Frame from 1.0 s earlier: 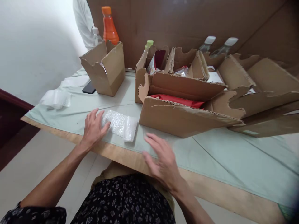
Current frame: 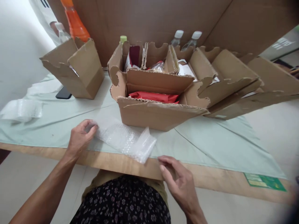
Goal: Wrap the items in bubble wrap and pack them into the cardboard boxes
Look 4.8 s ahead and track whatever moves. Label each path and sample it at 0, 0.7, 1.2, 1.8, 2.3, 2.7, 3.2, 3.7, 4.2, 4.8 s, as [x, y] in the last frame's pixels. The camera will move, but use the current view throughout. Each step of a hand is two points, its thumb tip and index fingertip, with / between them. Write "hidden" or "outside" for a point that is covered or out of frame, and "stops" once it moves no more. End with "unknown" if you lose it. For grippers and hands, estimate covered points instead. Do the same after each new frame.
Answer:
cardboard box with red snack bags: [155, 103] [176, 105] [182, 105] stops
bubble wrap strip: [124, 139] [118, 136] [120, 138] [113, 143] [115, 137] [115, 130] [116, 127] [112, 128] [113, 128] [114, 132]
left hand: [97, 126]/[95, 123] [146, 133]/[144, 108] [97, 128]/[94, 122] [109, 109]/[112, 108] [104, 173]/[119, 151] [110, 141]/[112, 127] [108, 138]/[106, 124] [106, 149]/[112, 144] [108, 141]/[110, 134] [109, 135]/[111, 130]
right hand: [164, 163]/[161, 160] [189, 131]/[199, 121] [148, 144]/[136, 137] [133, 175]/[125, 177] [124, 177]/[118, 178] [125, 131]/[123, 123] [118, 155]/[115, 145] [122, 148]/[116, 144] [122, 147]/[116, 142] [122, 146]/[118, 140]

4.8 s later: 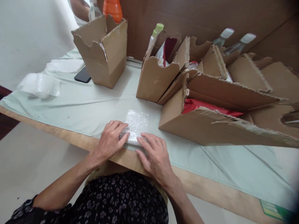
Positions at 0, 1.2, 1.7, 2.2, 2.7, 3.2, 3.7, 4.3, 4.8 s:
cardboard box with red snack bags: [213, 114] [213, 114] [213, 114] [215, 124] [211, 123] [225, 119] [232, 114] [216, 129] [211, 135]
bubble wrap strip: [135, 129] [140, 143] [179, 168] outside [190, 118] [188, 108] [185, 119] stops
left hand: [127, 131]/[129, 126] [138, 147]/[136, 134] [162, 186]/[172, 150] [185, 129]/[200, 129] [183, 130]/[194, 130] [184, 129]/[193, 128] [182, 131]/[183, 102] [177, 152]/[173, 130] [161, 152]/[147, 126]
right hand: [140, 145]/[136, 138] [138, 166]/[141, 144] [175, 173]/[172, 159] outside [183, 112]/[181, 113] [184, 114]/[176, 110] [226, 110]/[216, 100] [231, 167]/[232, 159] [218, 181]/[238, 168]

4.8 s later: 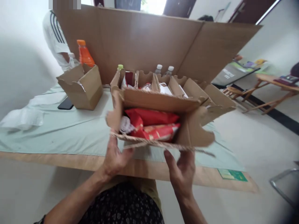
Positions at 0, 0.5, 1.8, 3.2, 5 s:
cardboard box with red snack bags: [154, 124] [109, 123] [99, 102] [103, 88] [103, 88]
cardboard box with purple-and-white packs: [82, 87] [82, 87] [82, 87] [77, 91] [145, 110]
left hand: [129, 145]/[119, 130] [86, 126]/[81, 114] [95, 119]/[91, 112] [70, 96]/[70, 98] [41, 128]/[34, 118]
right hand: [164, 151]/[173, 141] [125, 168]/[127, 149] [110, 136]/[114, 117] [113, 131]/[109, 124] unknown

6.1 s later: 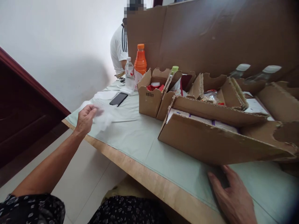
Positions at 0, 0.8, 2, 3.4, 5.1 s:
bubble wrap strip: [103, 117] [220, 182] [223, 186] [192, 173] [261, 99]
left hand: [96, 108]/[98, 109] [148, 170]/[149, 174] [167, 162]/[161, 158] [165, 180]/[168, 161] [189, 116]/[190, 107]
right hand: [209, 170]/[215, 163] [260, 183]/[262, 180] [257, 212]/[252, 207] [224, 207]/[223, 189] outside

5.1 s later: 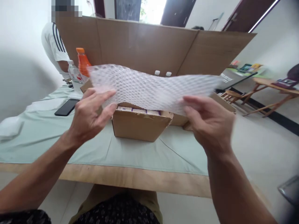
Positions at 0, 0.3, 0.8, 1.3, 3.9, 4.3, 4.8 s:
cardboard box with purple-and-white packs: [140, 121] [140, 121] [140, 121] [140, 121] [68, 98] [79, 93] [79, 93]
bubble wrap strip: [149, 89] [142, 110] [144, 110] [144, 111] [69, 91] [69, 91] hidden
left hand: [113, 106]/[116, 100] [127, 108]/[111, 116] [124, 101]/[123, 106] unknown
right hand: [183, 110]/[180, 104] [164, 117]/[162, 121] [171, 106]/[163, 107] [172, 109]/[165, 111] [94, 134]/[91, 129] [94, 134]/[91, 130] [90, 135]/[90, 131]

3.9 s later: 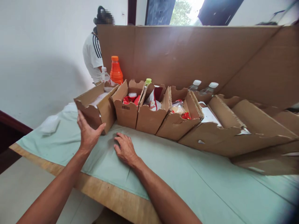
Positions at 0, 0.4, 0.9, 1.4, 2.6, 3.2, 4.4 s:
cardboard box with purple-and-white packs: [97, 107] [108, 102] [108, 102] hidden hidden hidden hidden
left hand: [105, 123]/[78, 109] [113, 134]/[114, 129] [112, 135]/[112, 130] [123, 157]/[130, 148] [193, 191]/[198, 181] [190, 187]/[195, 179] [189, 184]/[195, 177]
right hand: [115, 146]/[112, 140] [115, 146]/[112, 140] [111, 147]/[112, 142] [143, 214]/[142, 198] outside/[295, 152] [290, 154]/[284, 147] outside

